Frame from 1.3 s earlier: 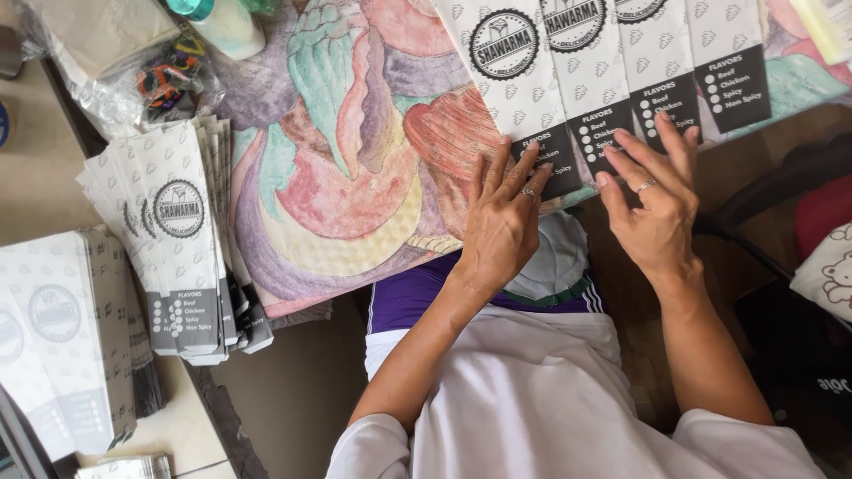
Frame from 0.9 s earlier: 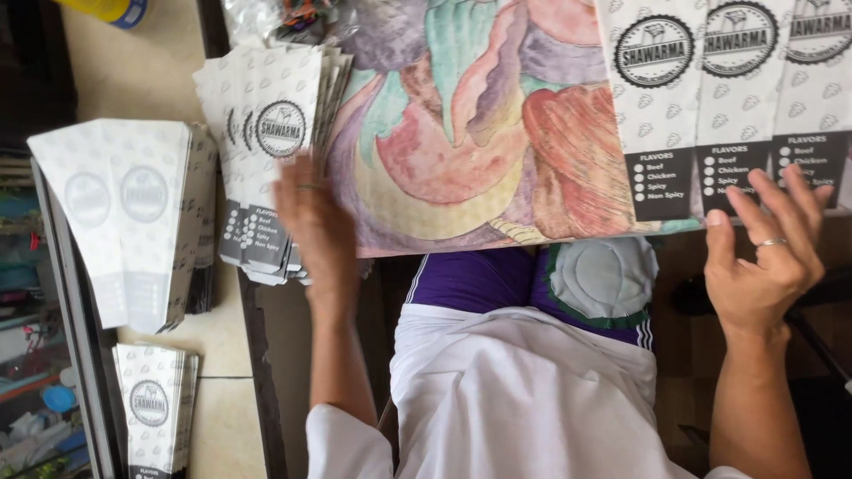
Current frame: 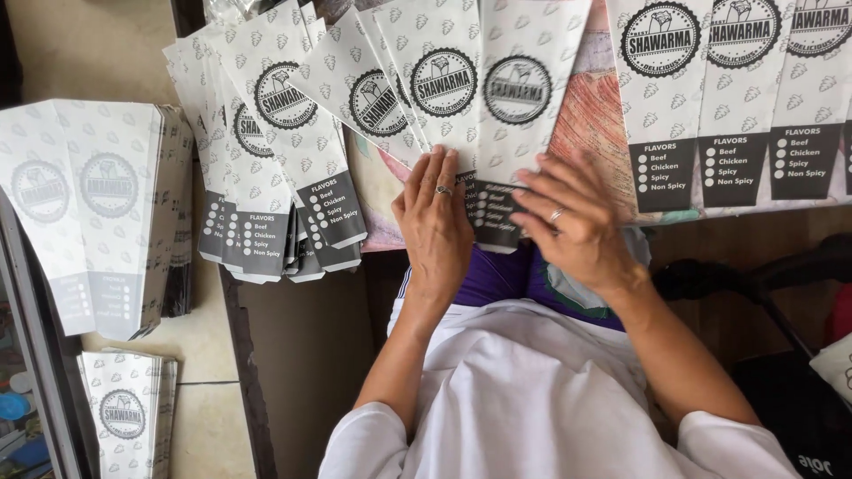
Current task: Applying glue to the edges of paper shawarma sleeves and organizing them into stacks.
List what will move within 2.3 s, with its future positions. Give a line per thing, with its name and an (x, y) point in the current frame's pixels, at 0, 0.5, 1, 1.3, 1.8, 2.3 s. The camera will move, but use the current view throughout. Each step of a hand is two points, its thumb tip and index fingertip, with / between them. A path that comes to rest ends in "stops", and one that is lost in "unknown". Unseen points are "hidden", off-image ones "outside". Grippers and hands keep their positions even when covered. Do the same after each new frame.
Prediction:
white and black shawarma paper sleeve: (516, 113) (560, 92) (563, 99) (561, 97) (561, 98) (601, 92)
left hand: (458, 191)/(454, 157) (542, 221)/(545, 208) (562, 226)/(558, 220) (558, 213)/(556, 214) (542, 213)/(555, 214) (574, 209)/(609, 191)
right hand: (512, 215)/(513, 192) (566, 216)/(569, 208) (574, 219)/(578, 218) (574, 209)/(581, 213) (586, 210)/(583, 207) (659, 200)/(671, 182)

